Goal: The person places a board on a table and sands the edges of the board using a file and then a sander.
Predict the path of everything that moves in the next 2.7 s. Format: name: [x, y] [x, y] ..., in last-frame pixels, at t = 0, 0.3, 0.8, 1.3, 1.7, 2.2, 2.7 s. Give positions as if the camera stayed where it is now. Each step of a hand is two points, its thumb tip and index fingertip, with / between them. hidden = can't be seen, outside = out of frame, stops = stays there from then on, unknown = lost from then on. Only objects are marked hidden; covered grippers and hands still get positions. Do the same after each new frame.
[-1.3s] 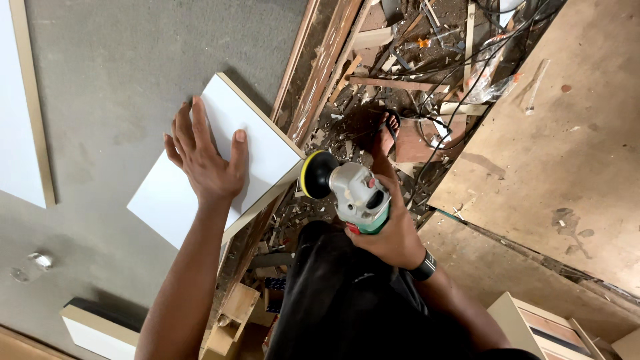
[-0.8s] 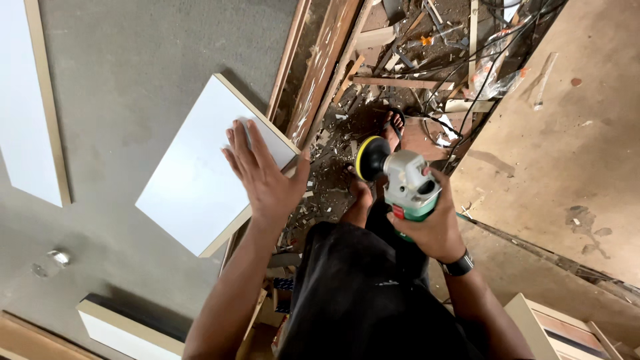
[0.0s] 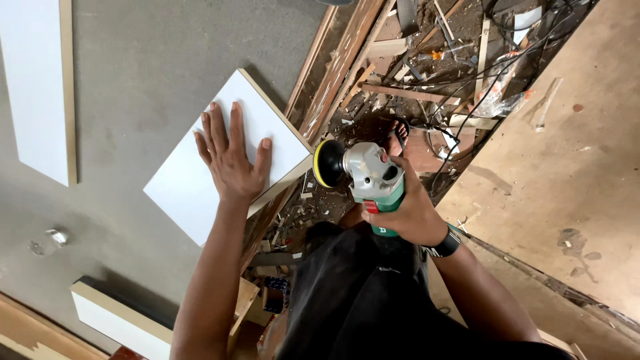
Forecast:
white laminated board: [228, 158] [226, 158] [229, 156] [226, 156] [226, 160] [217, 173] [203, 186]
green and silver sander with yellow disc: [370, 178] [366, 178] [376, 187] [358, 189] [385, 193] [444, 199] [464, 217]
left hand: [268, 140]/[235, 106] [268, 139]/[236, 105] [267, 139]/[236, 104] [267, 139]/[237, 104] [289, 155]/[249, 117] [329, 159]/[271, 116] [290, 233]/[294, 192]
right hand: [365, 215]/[385, 157] [362, 217]/[380, 159] [365, 219]/[391, 168] [344, 221]/[380, 169] [368, 226]/[404, 179] [415, 224]/[467, 179] [425, 235]/[493, 192]

